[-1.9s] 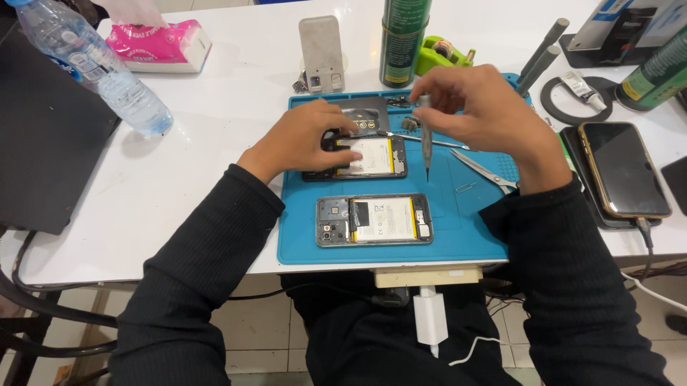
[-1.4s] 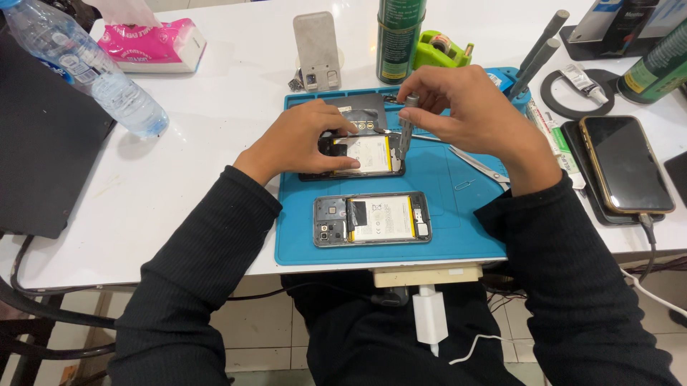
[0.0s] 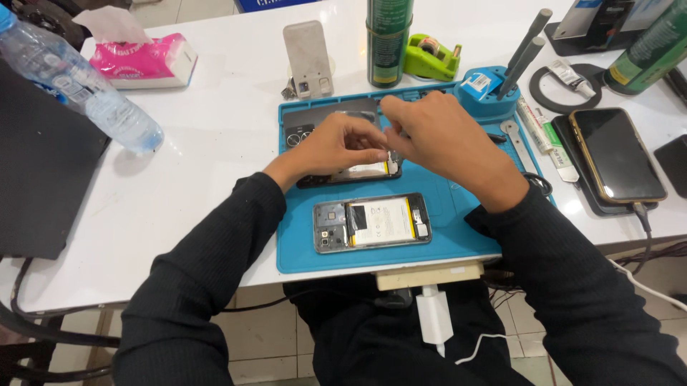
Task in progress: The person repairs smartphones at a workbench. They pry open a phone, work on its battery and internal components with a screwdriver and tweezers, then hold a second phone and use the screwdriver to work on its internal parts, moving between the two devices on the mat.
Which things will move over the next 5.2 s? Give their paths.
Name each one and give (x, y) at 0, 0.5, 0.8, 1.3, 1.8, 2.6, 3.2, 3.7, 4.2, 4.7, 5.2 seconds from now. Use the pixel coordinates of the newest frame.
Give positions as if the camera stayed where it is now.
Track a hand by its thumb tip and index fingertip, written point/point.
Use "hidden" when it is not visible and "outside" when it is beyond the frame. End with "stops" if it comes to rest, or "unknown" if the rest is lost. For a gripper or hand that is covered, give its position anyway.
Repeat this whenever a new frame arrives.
silver precision screwdriver: hidden hidden (399, 134) (405, 139) (404, 137) (402, 133) (404, 133) (408, 143) (429, 135) (422, 146) (423, 147)
left hand: (383, 157)/(391, 149) (389, 169)/(397, 153) (376, 154)/(383, 140) (387, 171)/(357, 164) (392, 173)/(395, 165) (390, 173)/(396, 162) (387, 170)/(374, 154) (372, 190)/(370, 140) (362, 199)/(342, 155) (373, 197)/(355, 157) (372, 195)/(357, 155)
right hand: (383, 133)/(399, 125) (389, 137)/(399, 121) (383, 145)/(403, 129) (385, 147)/(414, 134) (385, 146)/(413, 133) (383, 143)/(405, 129) (382, 139)/(414, 130) (393, 128)/(425, 122) (425, 117)/(449, 113) (413, 132)/(439, 126) (416, 133)/(440, 127)

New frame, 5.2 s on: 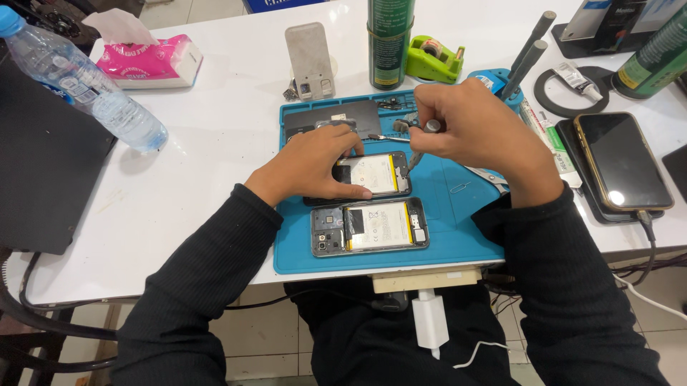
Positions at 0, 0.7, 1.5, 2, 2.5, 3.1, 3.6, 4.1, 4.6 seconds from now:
silver precision screwdriver: (420, 151) (409, 156) (412, 154) (417, 147) (415, 146) (406, 140) (408, 145) (407, 148) (411, 135)
left hand: (369, 199)/(355, 158) (411, 171)/(406, 166) (407, 167)/(373, 167) (406, 165)/(411, 154) (405, 164)/(407, 154) (403, 157)/(410, 143) (399, 162)/(406, 149) (398, 154)/(385, 147) (406, 150)/(408, 139)
right hand: (413, 137)/(437, 132) (392, 138)/(423, 135) (400, 142)/(428, 137) (405, 129)/(432, 129) (406, 126)/(430, 124) (396, 133)/(403, 120) (388, 127)/(410, 125) (396, 129)/(420, 129) (401, 111)/(424, 115)

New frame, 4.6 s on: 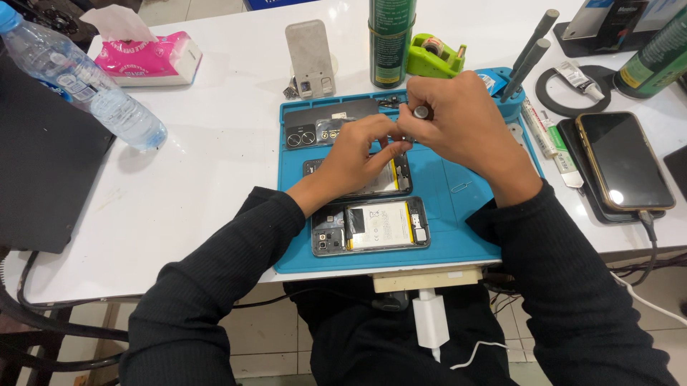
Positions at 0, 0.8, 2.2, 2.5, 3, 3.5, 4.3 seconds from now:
left hand: (406, 149)/(408, 138) (408, 151)/(401, 137) (402, 152)/(406, 138) (402, 151)/(405, 138) (404, 156)/(377, 140) (402, 173)/(389, 148) (330, 204)/(319, 160)
right hand: (401, 109)/(424, 113) (395, 114)/(414, 113) (391, 108)/(413, 113) (390, 107)/(409, 110) (385, 110)/(403, 110) (386, 112)/(406, 114) (396, 107)/(421, 113)

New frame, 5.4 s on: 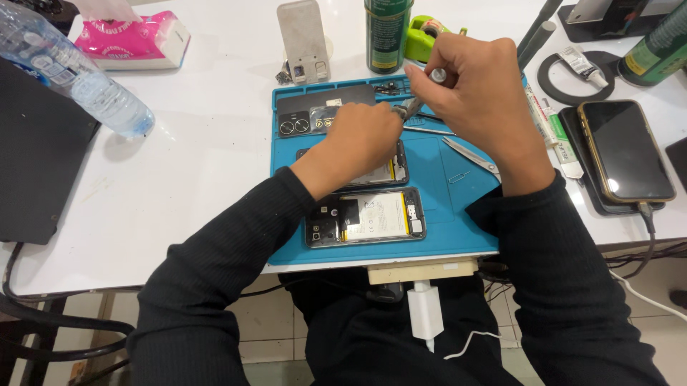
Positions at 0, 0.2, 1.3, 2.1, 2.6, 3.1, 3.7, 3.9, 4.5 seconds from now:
silver precision screwdriver: (416, 102) (418, 101) (436, 86) (435, 89) (430, 91) (428, 92) (431, 89) (432, 85) (450, 75)
opened black smartphone with exposed battery: (355, 172) (355, 172) (355, 172) (352, 166) (351, 164) (349, 170) (336, 126) (344, 120) (411, 104)
left hand: (386, 141)/(382, 134) (389, 136)/(385, 131) (418, 156)/(411, 153) (314, 207)/(314, 150) (320, 181)/(308, 148) (324, 190)/(309, 155) (304, 112)/(296, 74) (342, 104)/(334, 62) (415, 145)/(427, 86)
right hand: (410, 70)/(437, 79) (410, 68)/(437, 79) (436, 43)/(458, 67) (433, 51)/(453, 68) (430, 54)/(448, 71) (424, 57)/(444, 68) (429, 53)/(448, 66) (438, 47)/(454, 62) (458, 26)/(469, 52)

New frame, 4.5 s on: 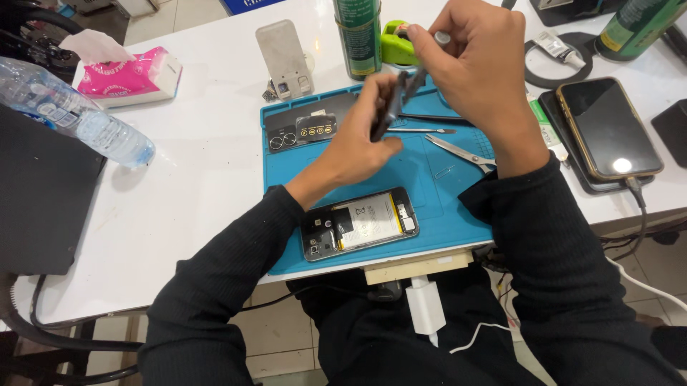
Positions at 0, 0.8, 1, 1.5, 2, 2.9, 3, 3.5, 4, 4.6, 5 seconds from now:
silver precision screwdriver: (420, 73) (420, 92) (402, 126) (411, 113) (388, 113) (336, 162) (335, 163) (355, 156) (351, 159) (340, 152) (346, 150)
opened black smartphone with exposed battery: (391, 105) (346, 115) (339, 110) (362, 108) (300, 100) (285, 105) (289, 104) (288, 100) (290, 108) (289, 106) (281, 105)
left hand: (397, 144)/(401, 86) (370, 151)/(372, 109) (356, 150)/(359, 117) (364, 157)/(379, 108) (316, 131)/(320, 91) (302, 108)/(298, 84) (305, 110)/(304, 84) (302, 107)/(308, 85) (303, 113)/(311, 91) (302, 106)/(310, 87) (293, 103)/(301, 83)
right hand: (419, 27)/(435, 50) (404, 66)/(437, 73) (401, 131)/(419, 114) (426, 103)/(428, 104) (390, 134)/(391, 110) (330, 164)/(334, 152) (332, 169)/(337, 156) (356, 167)/(358, 151) (353, 166)/(347, 153) (341, 167)/(342, 152) (346, 165)/(348, 152)

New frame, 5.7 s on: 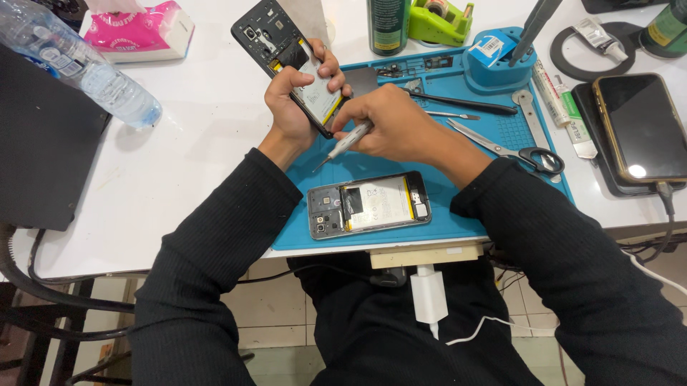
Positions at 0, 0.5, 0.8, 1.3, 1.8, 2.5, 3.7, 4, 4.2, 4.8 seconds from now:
silver precision screwdriver: (349, 140) (345, 146) (343, 148) (351, 136) (339, 149) (330, 148) (370, 131) (373, 130) (380, 101) (377, 117)
opened black smartphone with exposed battery: (295, 71) (299, 78) (297, 77) (298, 73) (296, 77) (287, 74) (300, 85) (297, 87) (290, 87) (288, 90)
left hand: (305, 73)/(320, 48) (312, 73)/(321, 59) (314, 75)/(322, 57) (308, 74)/(320, 57) (314, 71)/(317, 57) (304, 72)/(305, 50) (306, 93)/(337, 64) (304, 96)/(336, 65) (301, 95)/(330, 64) (301, 91)/(325, 65)
right hand: (342, 149)/(339, 133) (339, 142)/(340, 134) (338, 142)/(340, 133) (346, 141)/(337, 131) (335, 145)/(338, 134) (332, 151)/(335, 139) (369, 141)/(367, 126) (376, 139)/(368, 122) (380, 115)/(384, 102) (367, 126)/(375, 114)

